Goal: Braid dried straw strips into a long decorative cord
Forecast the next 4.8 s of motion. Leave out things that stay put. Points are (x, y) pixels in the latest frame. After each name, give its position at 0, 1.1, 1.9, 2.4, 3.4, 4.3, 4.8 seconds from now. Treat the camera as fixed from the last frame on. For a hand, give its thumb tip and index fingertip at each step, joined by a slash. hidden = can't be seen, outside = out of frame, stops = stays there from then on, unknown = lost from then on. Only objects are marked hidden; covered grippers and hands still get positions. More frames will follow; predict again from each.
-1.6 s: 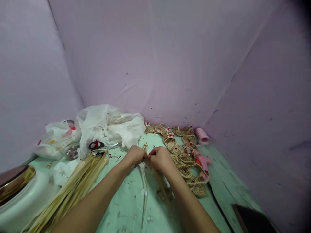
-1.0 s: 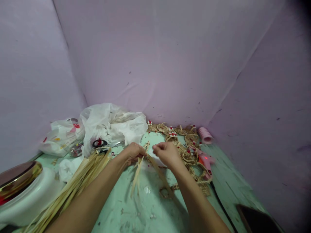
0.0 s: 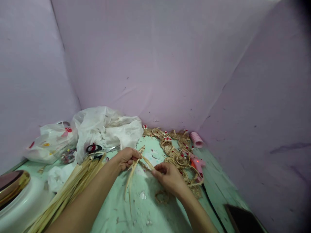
braided straw cord: (141, 158) (142, 161) (142, 162) (149, 165) (145, 163) (142, 161) (141, 164)
left hand: (141, 157)/(136, 157) (142, 160)/(138, 160) (140, 162)/(140, 163) (145, 167)/(145, 165) (143, 164)/(141, 162) (142, 161)/(137, 161) (137, 165)/(137, 166)
right hand: (154, 173)/(153, 174) (161, 163)/(161, 160) (143, 161)/(145, 163) (145, 162)/(148, 161) (148, 164)/(148, 164) (142, 161)/(139, 162) (143, 163)/(144, 165)

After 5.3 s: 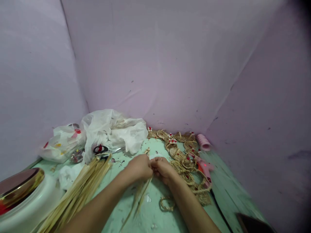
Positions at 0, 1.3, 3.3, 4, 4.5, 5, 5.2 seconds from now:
braided straw cord: (151, 165) (146, 169) (149, 171) stops
left hand: (150, 173)/(149, 174) (146, 166)/(144, 166) (151, 169)/(148, 168) (148, 168)/(142, 169) (144, 171)/(142, 173) (150, 179)/(150, 180) (146, 167)/(145, 172)
right hand: (151, 166)/(151, 168) (146, 172)/(149, 176) (153, 171)/(152, 171) (151, 165)/(149, 163) (148, 168)/(148, 170) (149, 169)/(150, 170) (149, 168)/(152, 171)

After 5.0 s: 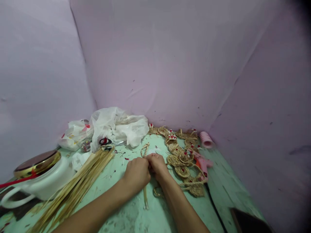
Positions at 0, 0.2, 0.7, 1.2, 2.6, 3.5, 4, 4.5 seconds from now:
left hand: (145, 168)/(146, 169) (142, 157)/(142, 162) (146, 162)/(145, 164) (146, 161)/(144, 163) (146, 168)/(145, 169) (145, 162)/(142, 163) (143, 162)/(141, 163) (147, 174)/(147, 172)
right hand: (146, 160)/(147, 160) (146, 158)/(148, 161) (148, 162)/(147, 163) (147, 164)/(147, 167) (147, 163)/(148, 163) (146, 167)/(144, 171) (144, 161)/(145, 165) (146, 165)/(148, 164)

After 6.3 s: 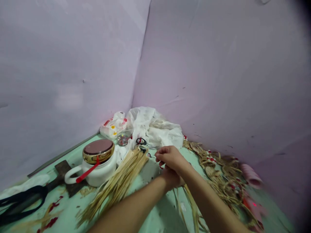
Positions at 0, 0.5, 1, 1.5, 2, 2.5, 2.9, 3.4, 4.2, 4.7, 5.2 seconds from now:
dried straw strip: hidden (139, 170) (249, 205) (203, 209) (203, 207) (209, 207) hidden hidden hidden hidden hidden
right hand: (157, 157)/(157, 157) (147, 148)/(149, 148) (196, 152)/(198, 155) (194, 183)/(191, 183) (191, 183)/(189, 183) (193, 182)/(194, 185) (189, 182)/(191, 183) (190, 182)/(186, 185) (191, 183)/(186, 185) (191, 184)/(188, 186) (197, 194)/(188, 193)

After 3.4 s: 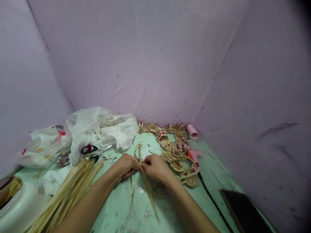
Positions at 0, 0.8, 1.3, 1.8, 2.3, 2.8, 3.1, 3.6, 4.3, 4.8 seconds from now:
left hand: (140, 166)/(136, 169) (141, 166)/(137, 169) (140, 169)/(137, 169) (141, 168)/(136, 171) (140, 165)/(139, 168) (136, 168)/(136, 173) (140, 173)/(140, 176) (143, 164)/(143, 168) (143, 167)/(142, 170) (142, 167)/(139, 168)
right hand: (144, 165)/(144, 169) (144, 166)/(143, 169) (145, 166)/(144, 170) (149, 173)/(143, 177) (142, 166)/(142, 167) (142, 167)/(142, 169) (143, 168)/(144, 166) (142, 165)/(144, 166) (146, 169)/(146, 171) (148, 161)/(148, 164)

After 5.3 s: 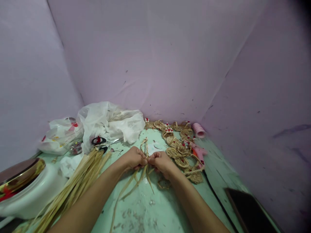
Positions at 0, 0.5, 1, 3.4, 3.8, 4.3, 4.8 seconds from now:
dried straw strip: hidden hidden hidden (164, 168) (166, 175) (168, 178) (177, 185)
left hand: (145, 164)/(144, 166) (148, 170)/(148, 173) (148, 163)/(148, 166) (150, 161)/(147, 162) (146, 163)/(145, 163) (149, 161)/(143, 164) (149, 162)/(145, 165)
right hand: (149, 162)/(150, 163) (149, 163)/(150, 162) (148, 165)/(147, 163) (142, 138)/(144, 135) (154, 161)/(151, 161) (157, 164)/(152, 163) (154, 163)/(151, 165)

